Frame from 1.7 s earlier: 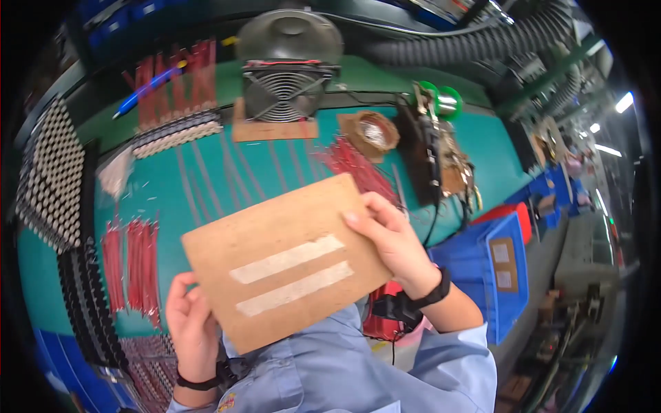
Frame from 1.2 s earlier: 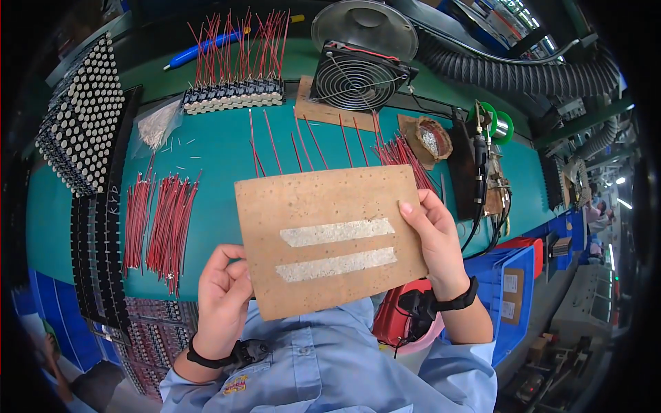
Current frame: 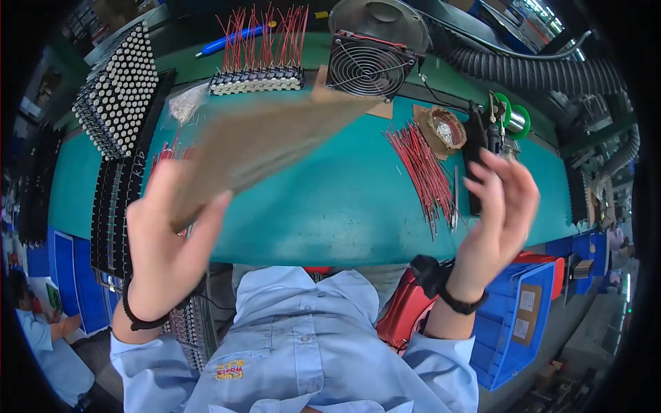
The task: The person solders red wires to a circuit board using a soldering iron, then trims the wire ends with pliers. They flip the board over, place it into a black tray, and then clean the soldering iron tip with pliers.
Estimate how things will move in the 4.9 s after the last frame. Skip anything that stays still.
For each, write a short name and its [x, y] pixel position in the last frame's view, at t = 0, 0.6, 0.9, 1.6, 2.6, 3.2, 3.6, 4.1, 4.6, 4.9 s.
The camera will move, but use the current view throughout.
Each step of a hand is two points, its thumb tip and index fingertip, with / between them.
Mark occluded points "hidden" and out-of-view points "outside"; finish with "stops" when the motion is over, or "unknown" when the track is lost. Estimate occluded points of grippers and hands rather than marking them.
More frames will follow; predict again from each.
brown fiberboard sheet: [263, 145] [332, 206] [330, 198] [333, 196] [319, 182] stops
circuit board strip with red wires: hidden [317, 209] [322, 206] [324, 206] [326, 215] [333, 218] [336, 217] stops
soldering iron with black handle: [495, 139] [495, 139] [495, 139] [493, 140] [391, 180] [377, 185] [380, 187] [373, 187] stops
left hand: [223, 212]/[216, 175] [316, 262]/[321, 241] [322, 274]/[331, 237] [329, 293]/[331, 223] [308, 254]/[329, 229] [316, 257]/[333, 233] [320, 260]/[335, 232] stops
right hand: [481, 178]/[490, 156] [367, 268]/[365, 254] [374, 263]/[372, 245] [505, 167]/[488, 150] [397, 223]/[422, 190] [379, 231]/[402, 197] [382, 228]/[408, 200] [375, 231]/[395, 195] stops

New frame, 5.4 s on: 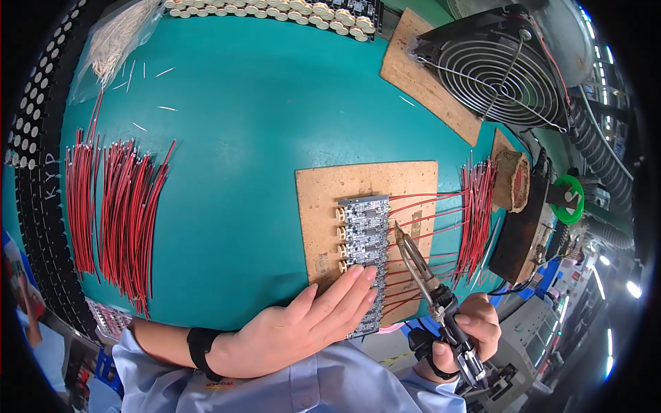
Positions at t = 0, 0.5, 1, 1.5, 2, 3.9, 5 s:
circuit board strip with red wires: [365, 263] [362, 263] [362, 263] [360, 263] [359, 263] [355, 262] [350, 258]
soldering iron with black handle: [442, 301] [436, 298] [433, 301] [446, 301] [432, 313] [424, 322] [470, 310]
left hand: [341, 324]/[363, 290] [341, 323]/[361, 292] [335, 318]/[361, 292] [334, 315]/[361, 291] [335, 316]/[361, 291] [332, 314]/[359, 289] [325, 310]/[355, 282]
right hand: [421, 357]/[460, 321] [415, 341]/[453, 314] [412, 350]/[451, 318] [420, 356]/[459, 324] [410, 362]/[448, 329] [407, 365]/[439, 337] [477, 335]/[492, 317]

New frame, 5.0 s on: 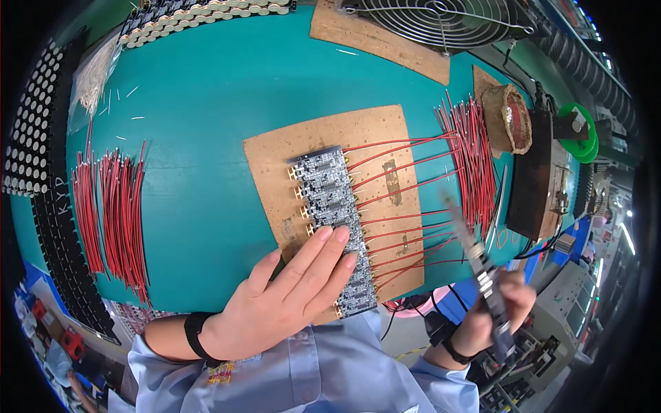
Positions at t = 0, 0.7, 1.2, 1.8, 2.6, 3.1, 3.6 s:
soldering iron with black handle: [483, 274] [421, 304] [421, 301] [420, 303] [421, 309] stops
right hand: [494, 304]/[512, 281] [402, 352]/[442, 313] [401, 350]/[442, 311] [402, 353]/[442, 315] [406, 362]/[443, 323] stops

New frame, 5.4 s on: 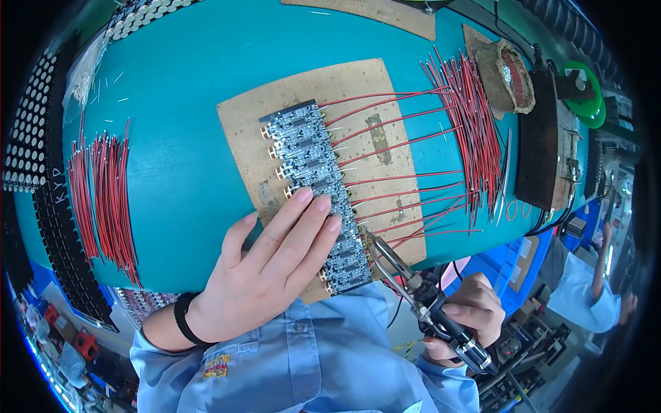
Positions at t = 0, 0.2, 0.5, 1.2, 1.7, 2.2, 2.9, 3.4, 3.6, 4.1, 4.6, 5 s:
soldering iron with black handle: [428, 298] [425, 297] [422, 296] [421, 300] [422, 298] [513, 240] [512, 243] [428, 293] [427, 291] [437, 298] [422, 305] [421, 305]

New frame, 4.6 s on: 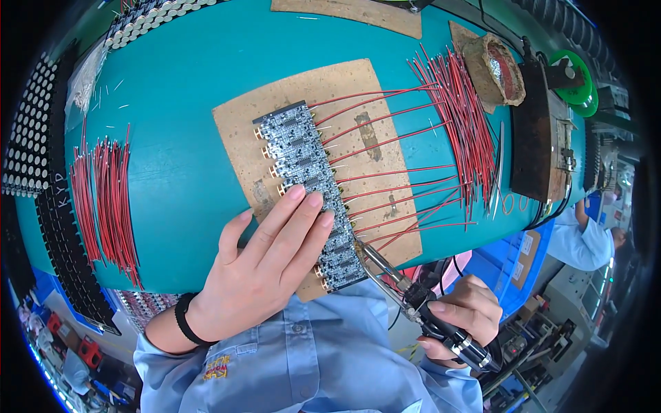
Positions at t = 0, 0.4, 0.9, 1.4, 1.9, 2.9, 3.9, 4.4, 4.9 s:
soldering iron with black handle: [419, 300] [419, 301] [416, 305] [423, 313] [417, 310] [426, 316] [419, 319] [423, 319] [426, 318]
left hand: [288, 256]/[317, 217] [287, 255]/[316, 219] [272, 265]/[314, 217] [286, 254]/[315, 215] unknown
right hand: [411, 348]/[435, 306] [411, 335]/[431, 306] [409, 337]/[429, 309] [415, 357]/[439, 318] [411, 342]/[429, 315] [417, 359]/[441, 320] [414, 359]/[433, 325] unknown

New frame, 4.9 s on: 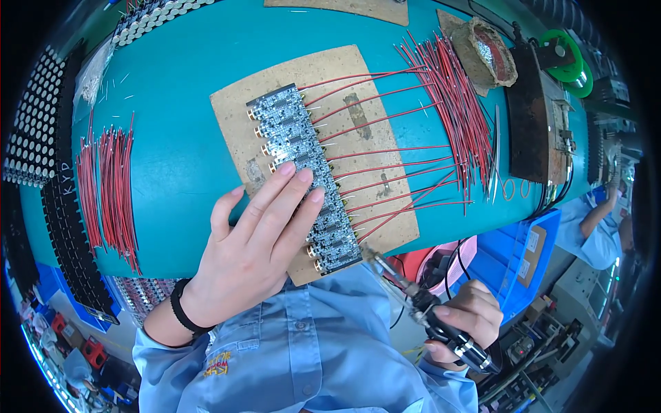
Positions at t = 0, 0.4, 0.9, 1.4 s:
soldering iron with black handle: [426, 307] [532, 191] [525, 154] [522, 180]
left hand: [276, 238]/[310, 194] [272, 247]/[312, 194] [277, 278]/[315, 204] [275, 149]/[257, 81]
right hand: [419, 351]/[441, 310] [530, 226]/[542, 187] [515, 169]/[528, 140] [511, 220]/[525, 182]

